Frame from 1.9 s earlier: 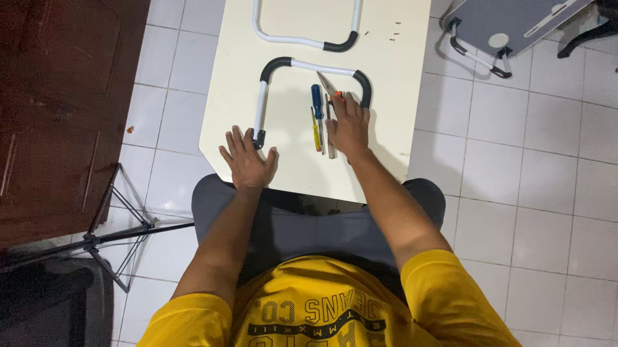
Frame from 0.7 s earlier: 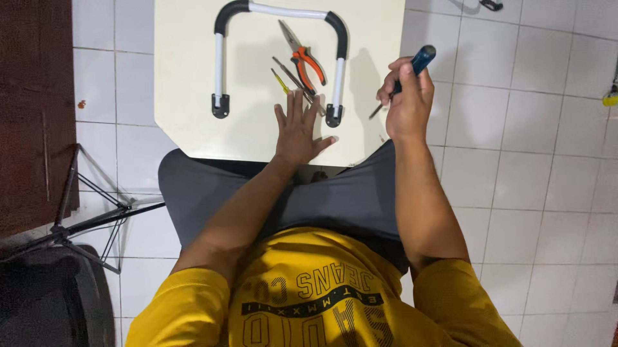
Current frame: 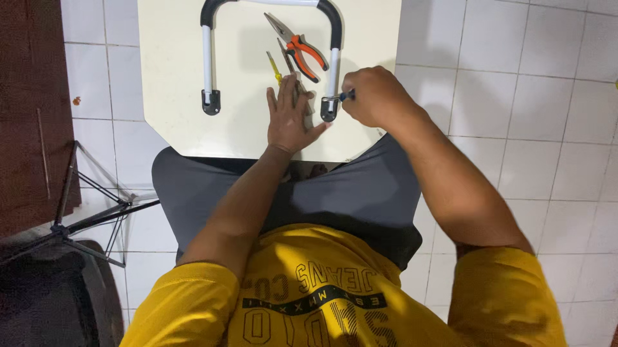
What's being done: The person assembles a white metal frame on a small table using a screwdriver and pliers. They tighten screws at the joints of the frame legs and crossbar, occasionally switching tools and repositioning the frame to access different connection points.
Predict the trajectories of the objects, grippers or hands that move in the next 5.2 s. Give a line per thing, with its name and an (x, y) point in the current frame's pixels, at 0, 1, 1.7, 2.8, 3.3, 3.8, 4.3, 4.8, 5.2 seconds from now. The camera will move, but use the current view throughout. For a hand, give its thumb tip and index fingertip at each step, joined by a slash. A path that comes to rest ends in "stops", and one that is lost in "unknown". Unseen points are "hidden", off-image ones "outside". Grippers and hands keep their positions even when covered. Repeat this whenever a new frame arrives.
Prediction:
blue-handled screwdriver: (346, 96) hidden hidden (349, 97) hidden hidden hidden hidden (333, 98)
left hand: (328, 125)/(311, 95) (329, 124)/(313, 91) (310, 109)/(305, 79) (338, 77)/(339, 55) (379, 63)/(368, 41) (374, 55)/(364, 42) (369, 52)/(356, 44) (368, 58)/(354, 53) (343, 43)/(339, 38)
right hand: (349, 103)/(348, 90) (338, 116)/(342, 103) (334, 107)/(339, 102) (335, 88)/(330, 91) (314, 100)/(325, 72) (322, 85)/(332, 61) (312, 90)/(315, 66) (315, 100)/(317, 78) (313, 101)/(313, 95)

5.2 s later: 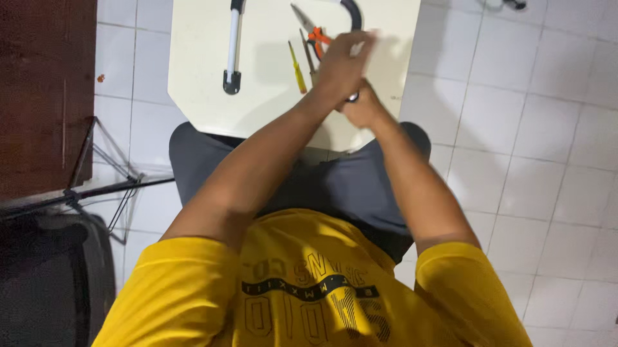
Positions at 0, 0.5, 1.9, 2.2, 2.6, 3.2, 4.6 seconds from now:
blue-handled screwdriver: (353, 97) (369, 90) (367, 90) (359, 94) (371, 92) hidden (359, 98)
left hand: (371, 42)/(367, 38) (262, 96)/(221, 66) stops
right hand: (333, 98)/(334, 92) (366, 92)/(372, 88) (381, 87)/(390, 86) (378, 96)/(378, 92) (389, 88)/(395, 91) (376, 91)/(379, 89) (379, 98)/(372, 94)

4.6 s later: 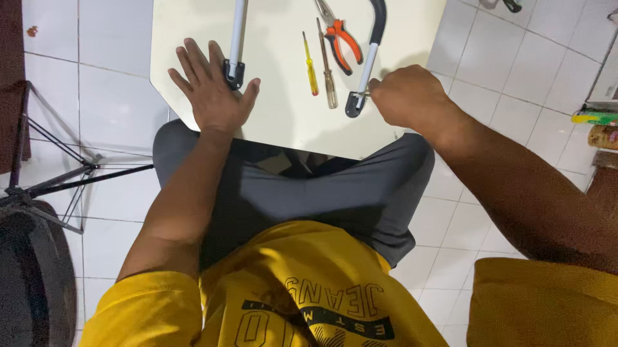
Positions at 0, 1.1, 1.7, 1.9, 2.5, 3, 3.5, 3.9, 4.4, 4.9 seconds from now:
blue-handled screwdriver: (368, 93) (312, 135) (311, 135) (312, 136) (314, 138) (336, 127) (402, 105) (384, 100) (371, 98) hidden
left hand: (258, 81)/(208, 42) (274, 120)/(274, 115) (270, 117)/(271, 110) (266, 116)/(270, 112) (261, 113)/(267, 116) (256, 113)/(258, 115) (245, 83)/(206, 48) stops
right hand: (391, 97)/(383, 89) (316, 140)/(316, 133) (315, 142)/(314, 135) (316, 143)/(315, 136) (318, 144)/(319, 140) (340, 134)/(340, 129) (403, 109)/(412, 108) (404, 106)/(405, 104) (395, 98)/(396, 93) (388, 91)/(384, 81)

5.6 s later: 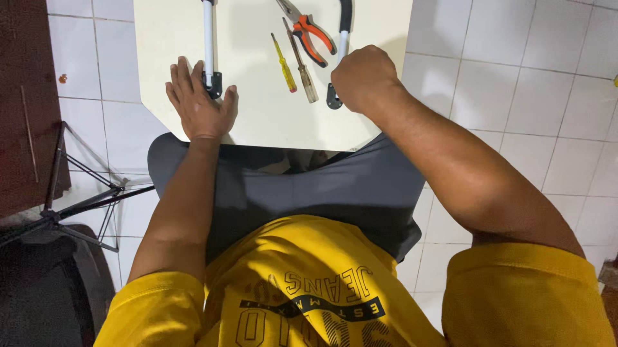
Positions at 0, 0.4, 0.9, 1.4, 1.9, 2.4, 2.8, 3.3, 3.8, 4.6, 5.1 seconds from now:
blue-handled screwdriver: hidden hidden hidden hidden hidden hidden hidden (368, 85) (360, 82) (351, 89) (263, 77)
right hand: (359, 86)/(358, 81) (356, 87)/(358, 78) (350, 86)/(354, 80) (351, 85)/(356, 79) (345, 94)/(352, 89) (354, 87)/(358, 85) (351, 86)/(356, 81) (378, 83)/(383, 94) (388, 85)/(386, 92) (354, 98)/(345, 74) (270, 108)/(261, 89)

